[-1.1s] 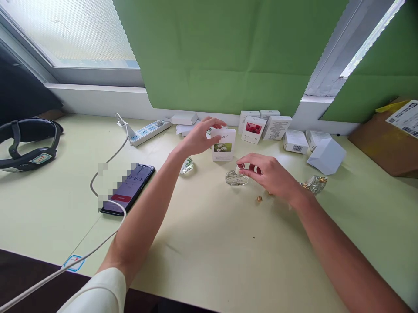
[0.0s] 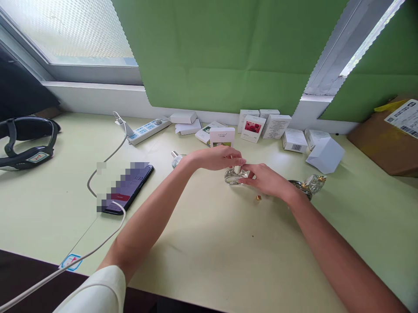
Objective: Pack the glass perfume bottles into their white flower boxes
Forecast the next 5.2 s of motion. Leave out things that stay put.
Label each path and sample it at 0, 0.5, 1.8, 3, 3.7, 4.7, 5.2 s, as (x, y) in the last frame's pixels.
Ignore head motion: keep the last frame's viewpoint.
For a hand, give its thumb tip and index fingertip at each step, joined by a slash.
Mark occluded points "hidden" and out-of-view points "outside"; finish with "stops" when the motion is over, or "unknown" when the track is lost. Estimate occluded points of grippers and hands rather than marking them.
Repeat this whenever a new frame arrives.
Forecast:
white box with green flower picture: (222, 139) (222, 139) (222, 139) (222, 139) (223, 143) (225, 155) (226, 172)
round clear perfume bottle with silver cap: (236, 176) (236, 175) (236, 175) (236, 175) (236, 175) (258, 161) (265, 141)
left hand: (247, 162)/(239, 169) (249, 163)/(239, 171) (247, 164)/(244, 172) (217, 121)/(217, 109) (216, 137)/(223, 129) (215, 140)/(216, 151) (230, 157)/(236, 154)
right hand: (240, 180)/(238, 177) (240, 180)/(239, 178) (240, 181)/(239, 178) (239, 182)/(238, 174) (239, 178)/(234, 162) (264, 164)/(255, 150) (271, 145)/(270, 133)

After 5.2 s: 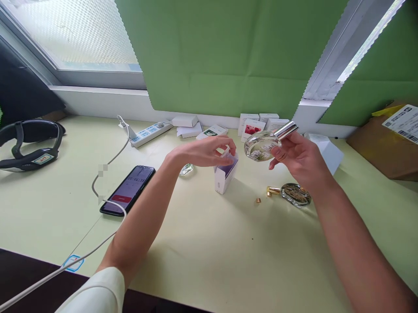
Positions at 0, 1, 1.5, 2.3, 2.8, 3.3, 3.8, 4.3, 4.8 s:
white box with green flower picture: (225, 175) (232, 183) (231, 182) (235, 181) (235, 182) (234, 180) (233, 180) (233, 180) (229, 180)
round clear perfume bottle with silver cap: (263, 145) (251, 151) (249, 153) (239, 162) (238, 163) (238, 164) (237, 164) (236, 163) (232, 164)
left hand: (230, 160)/(236, 157) (238, 178)/(244, 180) (226, 178)/(230, 174) (228, 176)/(241, 160) (230, 178)/(234, 166) (230, 174)/(233, 164) (228, 174)/(229, 168) (231, 172)/(226, 169) (227, 172)/(223, 167)
right hand: (270, 149)/(268, 137) (256, 157)/(251, 142) (255, 160)/(253, 151) (248, 165)/(245, 160) (244, 169)/(247, 169) (242, 169)/(245, 167) (240, 171)/(239, 166) (238, 169)/(235, 161) (236, 170)/(232, 163)

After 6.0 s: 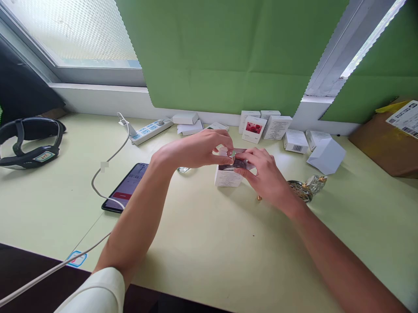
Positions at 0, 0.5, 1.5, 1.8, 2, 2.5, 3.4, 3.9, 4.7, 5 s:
left hand: (232, 162)/(230, 158) (229, 160)/(226, 161) (227, 167)/(227, 172) (226, 167)/(230, 172) (227, 166)/(232, 173) (220, 167)/(230, 170) (228, 162)/(240, 158) (224, 164)/(239, 153) (231, 163)/(235, 159) (231, 161)/(235, 159)
right hand: (235, 169)/(232, 159) (235, 169)/(228, 158) (235, 171)/(239, 149) (235, 172)/(236, 157) (235, 172)/(236, 157) (234, 173)/(236, 159) (240, 172)/(244, 160) (256, 158)/(244, 156) (249, 163)/(242, 165) (249, 164)/(241, 166)

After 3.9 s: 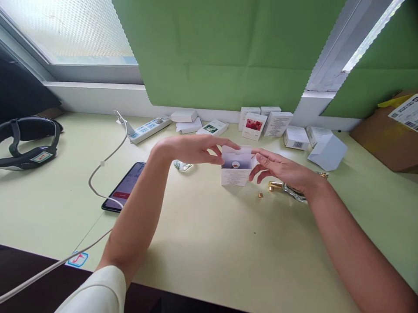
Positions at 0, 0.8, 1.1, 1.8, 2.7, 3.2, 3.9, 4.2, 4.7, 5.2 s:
left hand: (224, 162)/(239, 150) (231, 160)/(235, 157) (231, 159)/(235, 156) (231, 165)/(236, 160) (234, 159)/(236, 157) (233, 168)/(234, 164) (231, 170)/(234, 166) (231, 171)/(234, 167) (231, 173)/(232, 166) (235, 167)/(233, 165)
right hand: (257, 156)/(244, 154) (250, 161)/(242, 163) (250, 162)/(241, 164) (246, 166)/(238, 161) (243, 165)/(239, 155) (250, 171)/(238, 160) (247, 166)/(237, 159) (246, 167)/(237, 160) (244, 168)/(236, 160) (244, 164)/(238, 159)

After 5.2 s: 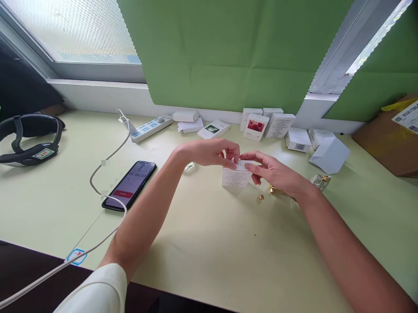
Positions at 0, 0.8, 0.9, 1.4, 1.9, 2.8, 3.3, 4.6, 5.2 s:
left hand: (237, 168)/(235, 166) (236, 168)/(236, 166) (236, 168)/(236, 166) (237, 168)/(237, 166) (241, 165)/(237, 162) (236, 166)/(239, 162) (238, 167)/(238, 163) (238, 179)/(251, 151) (242, 173)/(244, 158)
right hand: (246, 165)/(239, 160) (245, 167)/(239, 161) (245, 167)/(240, 161) (244, 168)/(239, 160) (244, 162)/(238, 160) (243, 165)/(238, 163) (242, 165)/(238, 163) (246, 156)/(245, 148) (247, 161)/(248, 148)

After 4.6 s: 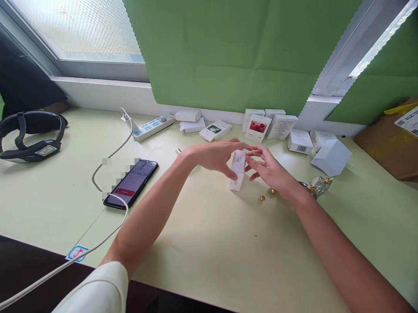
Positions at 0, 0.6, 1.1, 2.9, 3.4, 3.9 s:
white box with green flower picture: (238, 170) (243, 169) (242, 167) (232, 140) stops
left hand: (239, 179)/(253, 151) (244, 173)/(245, 158) (239, 163)/(243, 157) (229, 139)/(232, 127) (276, 188)/(279, 179) (278, 191)/(281, 186)
right hand: (248, 156)/(247, 148) (249, 161)/(250, 149) (254, 162)/(251, 156) unknown

